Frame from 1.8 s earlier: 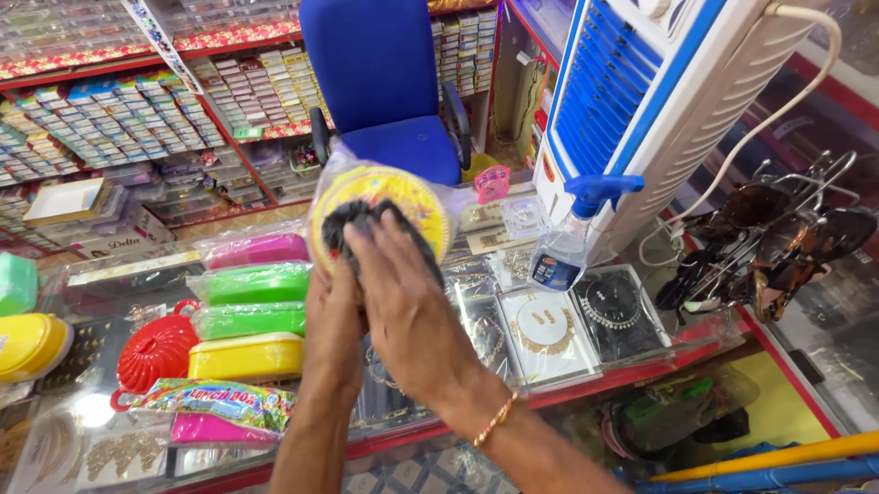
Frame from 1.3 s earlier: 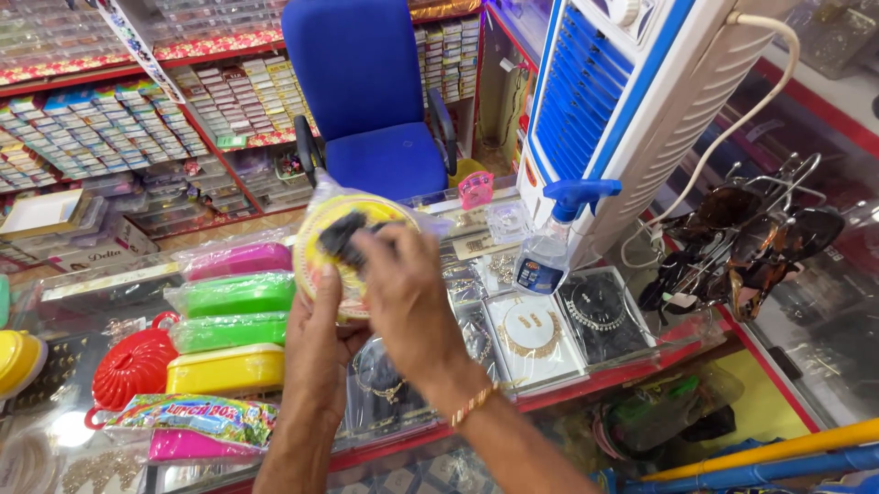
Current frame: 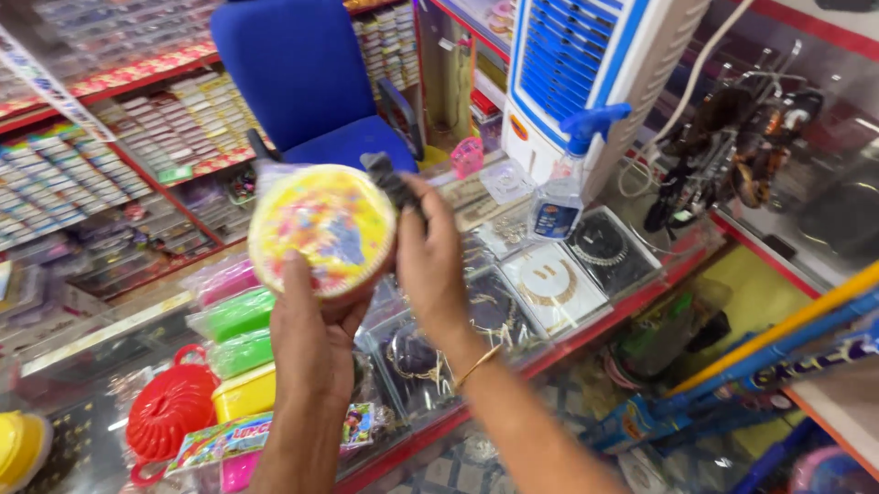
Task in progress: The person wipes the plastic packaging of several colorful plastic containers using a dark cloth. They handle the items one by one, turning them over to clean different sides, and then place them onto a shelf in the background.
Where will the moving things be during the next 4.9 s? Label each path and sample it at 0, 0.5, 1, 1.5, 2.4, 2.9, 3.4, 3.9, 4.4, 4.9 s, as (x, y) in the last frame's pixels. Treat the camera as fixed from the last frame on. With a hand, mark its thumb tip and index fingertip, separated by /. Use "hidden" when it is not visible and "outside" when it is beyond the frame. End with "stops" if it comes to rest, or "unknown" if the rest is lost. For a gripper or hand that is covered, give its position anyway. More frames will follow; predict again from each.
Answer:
round red container with yellow cartoon lid, plastic-wrapped: (324, 233) (406, 260) (339, 246) (388, 252) (401, 235) (398, 243) (345, 236) (373, 233) (370, 265) (416, 264)
dark cloth: (391, 185) (457, 188) (420, 177) (456, 147) (480, 173) (467, 166) (396, 166) (398, 138) (381, 201) (450, 249)
left hand: (289, 259)/(322, 245) (292, 247)/(356, 246) (313, 251)/(311, 245) (364, 233)/(360, 232) (350, 237)/(349, 246) (401, 296)/(375, 229) (331, 229)/(317, 216) (359, 241)/(338, 216) (407, 270)/(390, 258) (440, 296)/(434, 268)
right hand: (407, 200)/(397, 171) (433, 225)/(433, 198) (371, 231)/(389, 191) (414, 207)/(404, 179) (426, 215)/(449, 186) (433, 192)/(429, 188) (396, 232)/(364, 199) (409, 199)/(374, 173) (397, 216)/(368, 208) (466, 271)/(445, 256)

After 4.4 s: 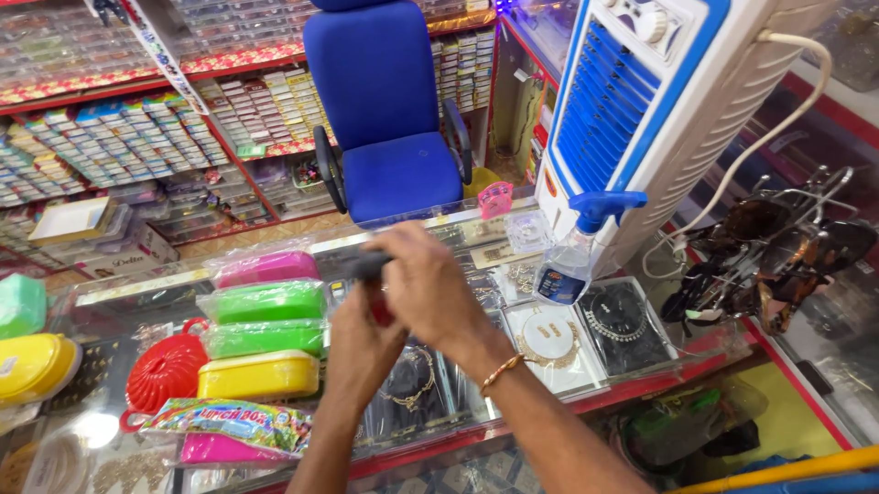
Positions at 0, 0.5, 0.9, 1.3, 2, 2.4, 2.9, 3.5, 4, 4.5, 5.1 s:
round red container with yellow cartoon lid, plastic-wrapped: (374, 299) (426, 301) (428, 316) (429, 316) (418, 294) (606, 352) hidden hidden hidden hidden hidden
dark cloth: (363, 265) (449, 303) (469, 293) (503, 332) stops
left hand: (408, 311)/(395, 295) (443, 338)/(441, 310) (430, 347)/(411, 322) (415, 338)/(385, 336) (403, 318)/(362, 316) (560, 373)/(500, 344) unknown
right hand: (401, 262)/(376, 250) (471, 320)/(454, 300) (478, 316)/(476, 283) (458, 343)/(461, 312) (470, 373)/(495, 302) (612, 456)/(667, 415) unknown

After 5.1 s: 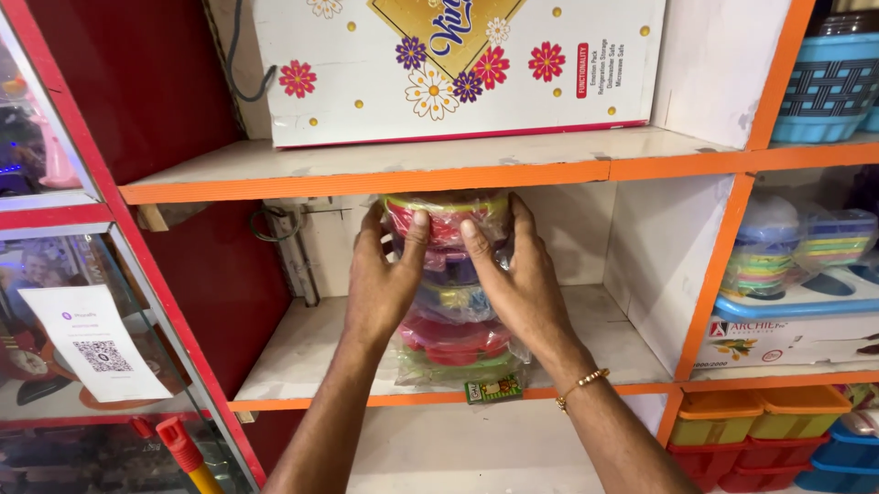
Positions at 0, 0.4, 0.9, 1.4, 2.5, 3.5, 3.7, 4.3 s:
left hand: (423, 222)/(376, 208) (429, 224)/(388, 219) (427, 226)/(404, 230) (425, 236)/(370, 235) outside outside outside unknown
right hand: (467, 232)/(510, 195) (471, 231)/(518, 189) (470, 234)/(517, 191) (480, 250)/(517, 196) outside outside outside unknown

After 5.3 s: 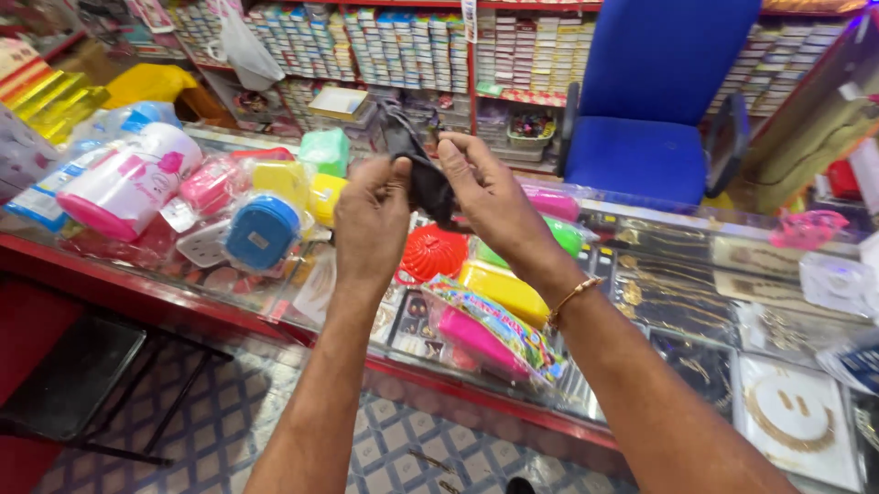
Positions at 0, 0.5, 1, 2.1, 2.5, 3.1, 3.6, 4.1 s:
dark cloth: (418, 165) (433, 201) (461, 202) (716, 173) (696, 196) (758, 207) (759, 197) (777, 215)
red ribbed container with loop handles: (434, 254) (434, 254) (447, 244) (737, 173) (757, 214) (788, 234) (800, 212) (817, 230)
left hand: (405, 156)/(408, 171) (412, 222)/(393, 220) (436, 237)/(434, 247) (730, 183)/(688, 162) (733, 202)/(707, 191) (784, 231)/(753, 215) (762, 218)/(725, 207) (789, 211)/(731, 191)
right hand: (440, 150)/(430, 150) (440, 195)/(443, 180) (465, 191)/(472, 177) (796, 225)/(811, 180) (834, 244)/(844, 202) outside outside outside

